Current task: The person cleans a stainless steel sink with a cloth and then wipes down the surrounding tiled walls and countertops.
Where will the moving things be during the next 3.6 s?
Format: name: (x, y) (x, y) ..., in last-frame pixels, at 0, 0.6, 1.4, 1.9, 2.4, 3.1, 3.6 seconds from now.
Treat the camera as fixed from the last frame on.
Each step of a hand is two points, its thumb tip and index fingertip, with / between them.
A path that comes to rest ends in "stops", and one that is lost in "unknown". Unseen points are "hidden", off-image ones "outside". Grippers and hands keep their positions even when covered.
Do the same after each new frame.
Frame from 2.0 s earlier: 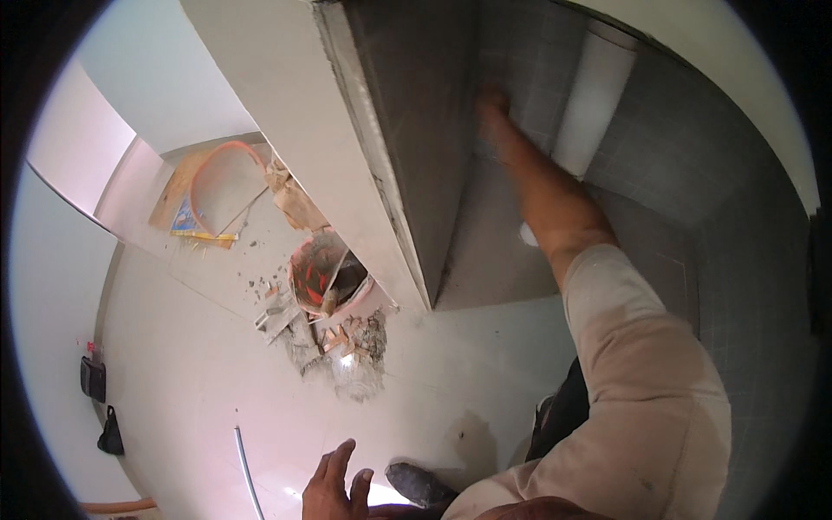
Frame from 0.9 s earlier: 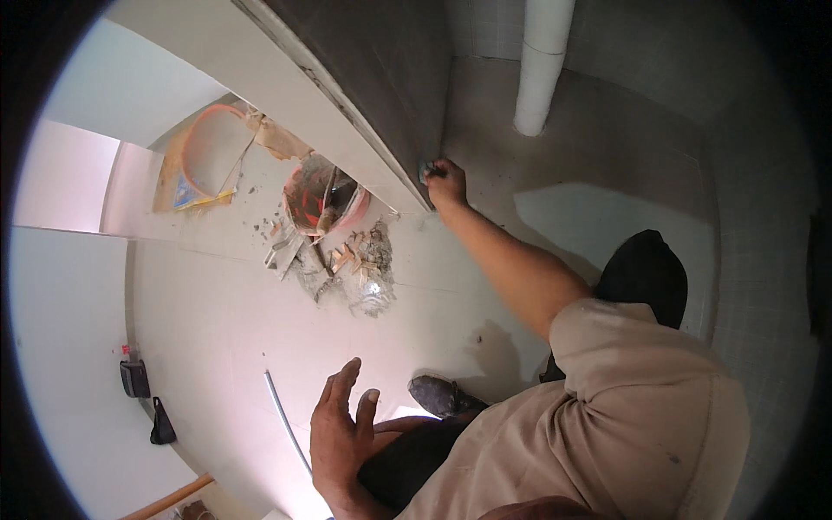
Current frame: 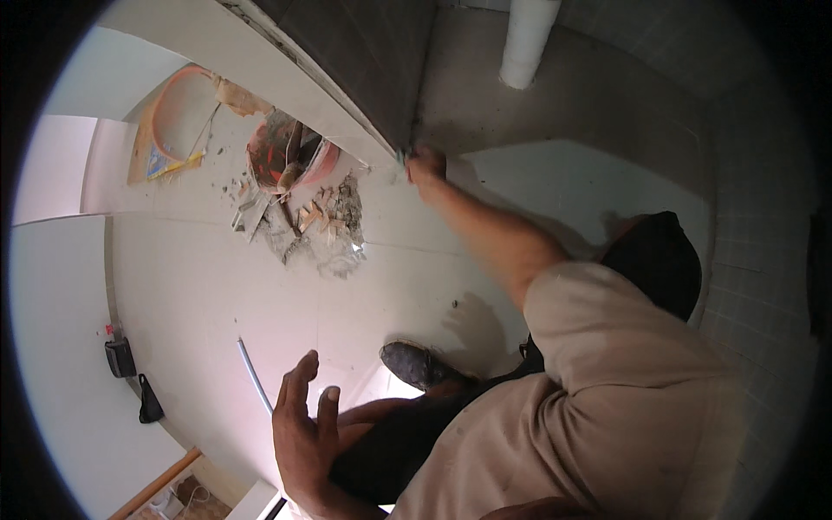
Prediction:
small green cleaning sponge: (403, 159) (420, 122) (420, 146) outside outside outside (485, 124)
left hand: (335, 390)/(313, 359) (329, 388)/(314, 368) (345, 365)/(331, 338) (342, 354)/(331, 326) (338, 353)/(323, 324) (345, 351)/(331, 318) (353, 360)/(346, 329)
right hand: (412, 144)/(412, 141) (420, 122)/(420, 124) (411, 148)/(413, 142) outside outside outside (499, 122)/(477, 120)

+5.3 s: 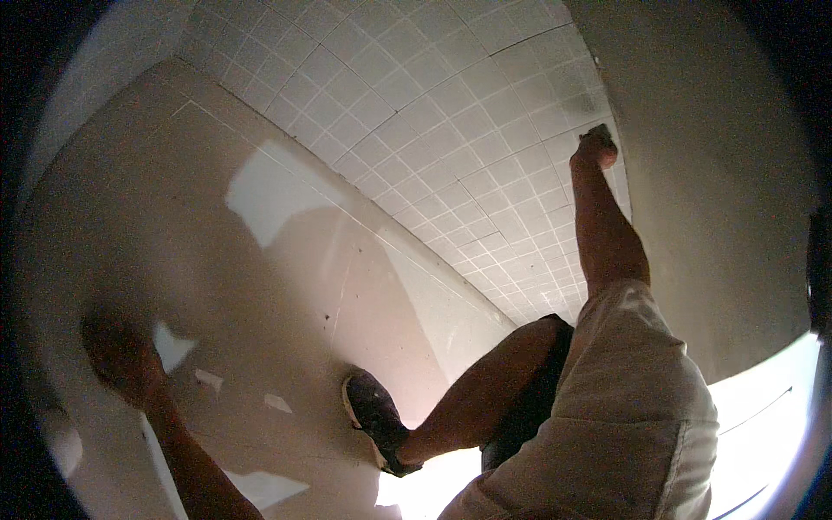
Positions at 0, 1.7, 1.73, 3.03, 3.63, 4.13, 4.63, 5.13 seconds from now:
small green cleaning sponge: (601, 133) (544, 5) (547, 9) (601, 145) outside outside outside hidden
left hand: (120, 326)/(100, 310) (128, 353)/(102, 337) (128, 352)/(102, 337) (135, 331)/(104, 319) (157, 332)/(132, 321) (167, 330)/(140, 320) (166, 328)/(140, 322) (173, 309)/(147, 298)
right hand: (591, 122)/(591, 133) (528, 2)/(543, 12) (528, 3)/(543, 13) (601, 132)/(601, 131) outside outside outside outside

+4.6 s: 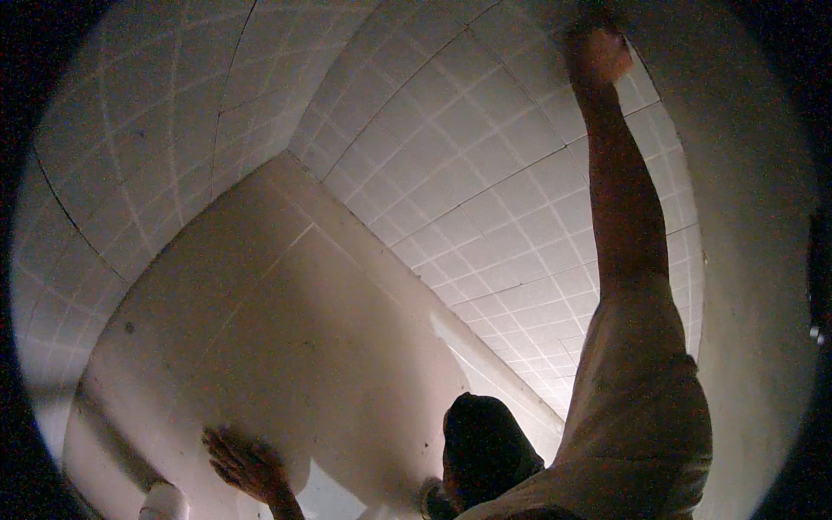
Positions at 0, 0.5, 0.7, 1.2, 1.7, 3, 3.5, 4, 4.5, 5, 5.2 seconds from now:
small green cleaning sponge: (598, 18) hidden hidden hidden (582, 18) outside outside outside outside (628, 17) (674, 55)
left hand: (249, 440)/(218, 430) (256, 425)/(226, 412) (258, 427)/(231, 413) (265, 425)/(238, 411) (287, 440)/(257, 431) (264, 423)/(234, 411) (266, 422)/(235, 411) unknown
right hand: (581, 20)/(592, 16) (536, 1)/outside outside outside (574, 19)/(588, 11) outside outside outside (573, 19)/(563, 5) (639, 47)/(629, 33) (664, 61)/(661, 45)

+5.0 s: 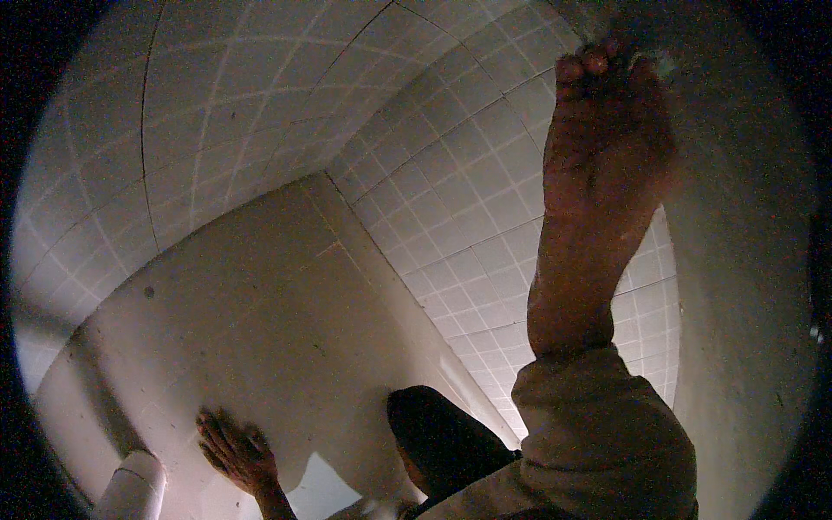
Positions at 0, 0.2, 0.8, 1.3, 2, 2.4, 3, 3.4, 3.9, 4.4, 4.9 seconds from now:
small green cleaning sponge: (640, 60) (682, 99) (577, 11) (596, 51) (638, 13) (582, 27) (679, 142) (660, 91) (713, 148) hidden (755, 121)
left hand: (245, 427)/(215, 411) (248, 426)/(218, 410) (264, 428)/(238, 411) (272, 426)/(244, 410) (270, 427)/(241, 412) (275, 424)/(246, 407) (271, 427)/(241, 412) (276, 425)/(247, 409) (273, 429)/(246, 413) (275, 429)/(248, 413) (269, 423)/(241, 407)
right hand: (648, 90)/(639, 76) (672, 105)/(670, 89) (580, 20)/(579, 15) (595, 45)/(590, 37) (622, 26)/(612, 11) (583, 35)/(576, 26) (663, 173)/(660, 153) (655, 102)/(652, 93) (701, 152)/(692, 140) (794, 222)/(788, 191) (747, 181)/(736, 143)

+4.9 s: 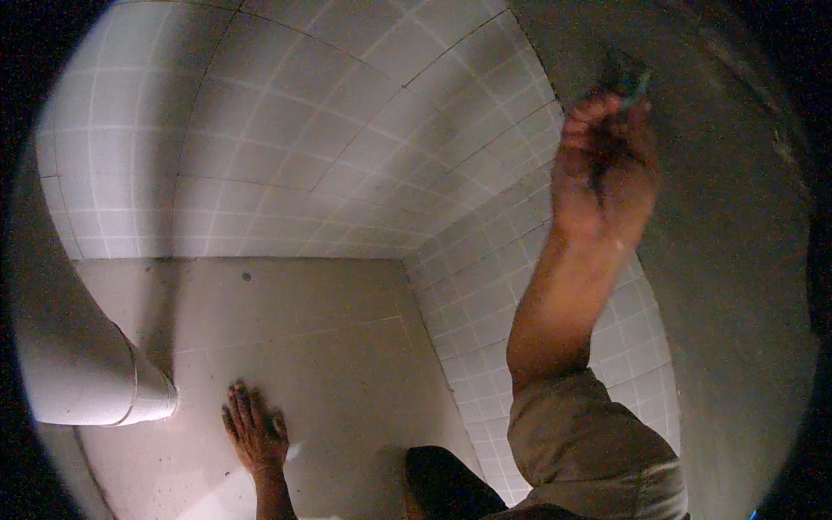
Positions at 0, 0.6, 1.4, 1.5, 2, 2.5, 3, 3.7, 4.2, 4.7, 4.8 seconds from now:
small green cleaning sponge: (627, 82) (561, 102) outside outside (363, 356) (317, 394) (318, 389) (336, 366) (278, 459) outside outside
left hand: (275, 414)/(252, 388) (273, 406)/(248, 383) (287, 421)/(264, 396) (288, 421)/(266, 396) (288, 433)/(269, 410) (286, 443)/(274, 416) outside/(213, 502) (226, 517)/(202, 494) outside unknown
right hand: (637, 113)/(623, 98) (554, 123)/(560, 120) outside outside (352, 365)/(368, 338) (316, 402)/(327, 376) (319, 402)/(331, 374) (332, 379)/(344, 361) (282, 462)/(274, 449) outside outside

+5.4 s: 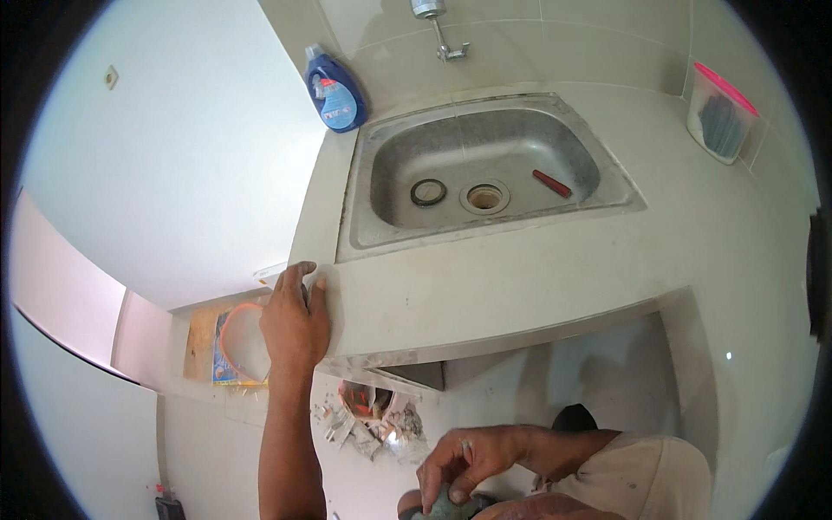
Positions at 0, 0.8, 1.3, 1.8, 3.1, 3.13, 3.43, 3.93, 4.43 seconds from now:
small green cleaning sponge: (449, 503) (492, 135) (488, 151) (493, 179) (473, 131) (477, 135) (474, 141) (478, 129) (489, 137)
left hand: (319, 283)/(310, 270) (348, 296)/(342, 276) (342, 306)/(340, 286) (338, 321)/(331, 299) (334, 314)/(328, 289) stops
right hand: (457, 501)/(430, 502) (492, 137)/(493, 138) (482, 147)/(496, 147) (483, 171)/(486, 169) (466, 123)/(470, 135) (469, 126)/(473, 139) (465, 128)/(462, 128) (466, 133)/(460, 136) (476, 126)/(474, 133)

